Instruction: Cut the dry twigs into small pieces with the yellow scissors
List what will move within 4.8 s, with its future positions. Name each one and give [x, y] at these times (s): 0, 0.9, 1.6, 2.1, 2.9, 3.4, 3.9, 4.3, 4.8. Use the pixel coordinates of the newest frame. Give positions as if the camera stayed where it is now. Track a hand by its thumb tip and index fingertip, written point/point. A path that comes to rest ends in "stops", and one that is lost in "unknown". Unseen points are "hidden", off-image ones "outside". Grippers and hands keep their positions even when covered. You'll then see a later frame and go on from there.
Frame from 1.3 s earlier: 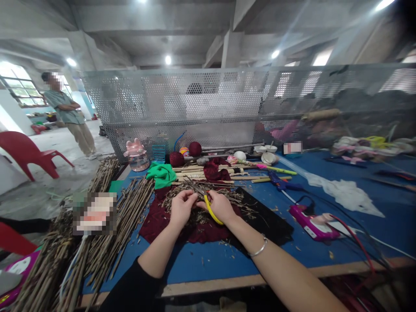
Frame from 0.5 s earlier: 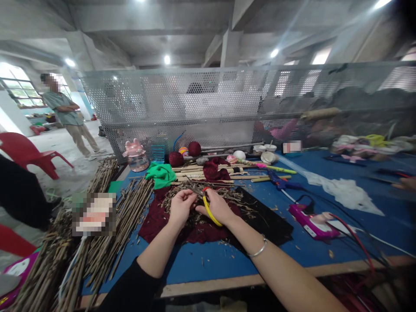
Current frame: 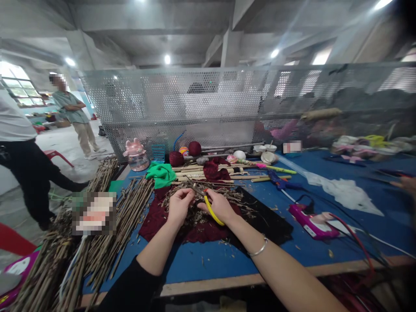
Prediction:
yellow-handled scissors: [205, 197] [202, 199] [203, 197] [202, 196] [202, 200] [201, 197] [201, 199] [202, 198] [205, 187]
right hand: [199, 205]/[204, 198] [195, 208]/[203, 197] [197, 202]/[206, 203] [197, 206]/[204, 194] [196, 206]/[206, 199] [195, 205]/[205, 197] [195, 205]/[205, 201] [196, 205]/[207, 202] [200, 191]/[208, 192]

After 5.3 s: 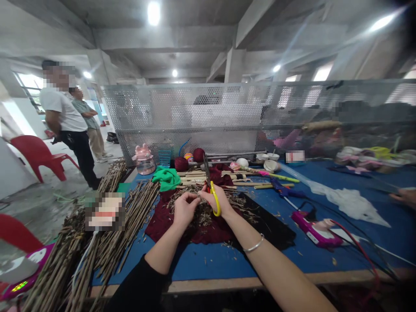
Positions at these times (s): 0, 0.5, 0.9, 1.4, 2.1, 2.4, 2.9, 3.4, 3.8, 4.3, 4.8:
yellow-handled scissors: [211, 184] [210, 185] [210, 189] [207, 198] [205, 200] [205, 201] [205, 199] [205, 200] stops
short dry twig: [198, 196] [200, 197] [201, 199] [192, 190] [195, 194] [194, 194] [196, 195] [195, 192] stops
left hand: [199, 199]/[198, 199] [202, 200]/[201, 200] [203, 203]/[204, 204] [191, 192]/[195, 193] [194, 195]/[199, 197] [194, 195]/[197, 200] [196, 196]/[200, 200] [194, 194]/[197, 201] [193, 193]/[196, 201] [195, 193]/[198, 200] [192, 195]/[198, 196]
right hand: [200, 192]/[202, 193] [203, 194]/[205, 194] [205, 198]/[207, 197] [201, 209]/[206, 197] [197, 212]/[207, 200] [197, 212]/[205, 202] [196, 210]/[206, 200] [198, 210]/[207, 204] [198, 213]/[205, 201] [195, 214]/[202, 202] [194, 214]/[203, 205]

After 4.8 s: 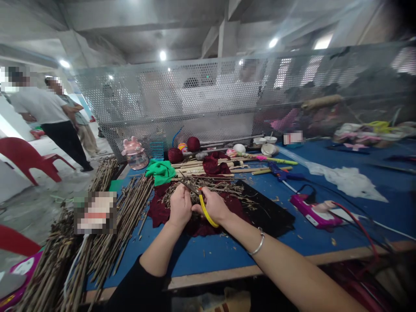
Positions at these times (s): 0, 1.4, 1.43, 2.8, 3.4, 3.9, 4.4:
yellow-handled scissors: [200, 195] [200, 193] [200, 193] [212, 183] [200, 194] [201, 195] [217, 184]
short dry twig: [185, 185] [187, 186] [187, 185] [200, 192] [189, 187] [189, 186] hidden
left hand: [186, 188]/[192, 189] [189, 187]/[192, 196] [189, 187]/[192, 196] [201, 193]/[203, 200] [188, 188]/[192, 193] [188, 187]/[189, 196] [188, 189]/[184, 199]
right hand: [190, 208]/[199, 197] [192, 205]/[200, 196] [192, 205]/[200, 196] [202, 189]/[203, 191] [193, 206]/[198, 194] [192, 202]/[202, 203] [223, 190]/[221, 187]

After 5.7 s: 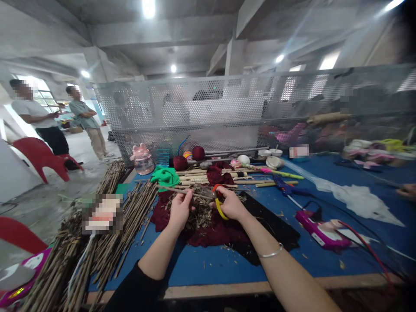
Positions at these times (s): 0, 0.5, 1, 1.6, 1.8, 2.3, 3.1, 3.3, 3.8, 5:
yellow-handled scissors: [216, 196] [223, 191] [230, 185] [235, 183] [233, 183] [230, 185] [233, 184] [235, 182] [229, 188] [228, 191]
long dry twig: [185, 192] [182, 191] [189, 190] [193, 187] [191, 187] [188, 191] [188, 193] [189, 193] [184, 191] [187, 197]
left hand: [193, 191]/[192, 191] [190, 191]/[187, 187] [194, 195]/[189, 188] [184, 187]/[184, 184] [185, 188]/[186, 187] [193, 191]/[195, 194] [191, 195]/[191, 205] [191, 197]/[192, 203] [192, 192]/[193, 191] [195, 204]/[198, 211]
right hand: [213, 203]/[214, 197] [215, 198]/[219, 193] [218, 191]/[224, 189] [223, 186]/[227, 186] [221, 188]/[225, 188] [217, 192]/[223, 189] [218, 192]/[223, 187] [221, 191]/[226, 186] [214, 192]/[219, 190] [217, 201]/[222, 195]

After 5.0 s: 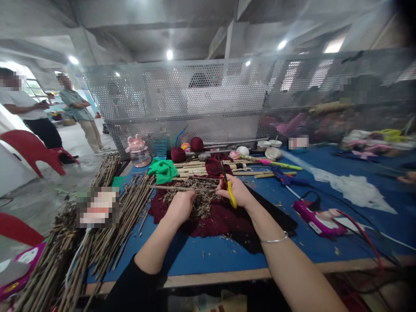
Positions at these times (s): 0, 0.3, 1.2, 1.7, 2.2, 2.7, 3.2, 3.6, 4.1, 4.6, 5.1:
yellow-handled scissors: [228, 183] [231, 181] [216, 187] [218, 182] [204, 189] [218, 180] [215, 181] [215, 182] [229, 178] [220, 179] [217, 183]
left hand: [194, 196]/[196, 203] [194, 202]/[202, 199] [193, 190]/[191, 178] [199, 195]/[186, 175] [197, 200]/[189, 177] [195, 192]/[184, 174] [197, 193]/[183, 173] [198, 195]/[192, 174] [200, 191]/[197, 187] [196, 189]/[195, 189] [202, 194]/[203, 193]
right hand: [216, 193]/[222, 186] [221, 193]/[226, 186] [213, 197]/[217, 192] [207, 191]/[212, 187] [196, 197]/[200, 189] [204, 187]/[212, 185] [201, 189]/[209, 187] [201, 191]/[209, 188] [212, 181]/[219, 181] [205, 188]/[211, 187] [202, 192]/[208, 189]

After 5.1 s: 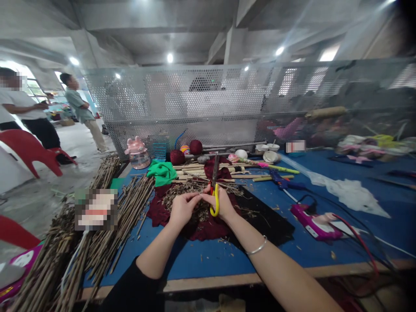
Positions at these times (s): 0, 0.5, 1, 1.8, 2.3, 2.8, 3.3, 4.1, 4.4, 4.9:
yellow-handled scissors: [215, 185] [209, 192] [207, 194] [210, 197] [209, 197] [209, 198] [209, 198] [208, 197] [209, 187] [215, 184]
left hand: [200, 197]/[201, 196] [193, 189]/[194, 191] [191, 189]/[190, 189] [187, 190]/[188, 190] [189, 187]/[189, 188] [192, 191]/[193, 193] [190, 189]/[191, 191] [193, 193]/[194, 196] [203, 203]/[206, 203] [202, 202]/[204, 201]
right hand: [201, 195]/[207, 192] [200, 198]/[206, 194] [200, 202]/[207, 198] [204, 203]/[215, 204] [204, 206]/[210, 201] [202, 206]/[211, 205] [203, 206]/[211, 202] [203, 202]/[213, 204] [198, 197]/[205, 197] [202, 194]/[208, 192]

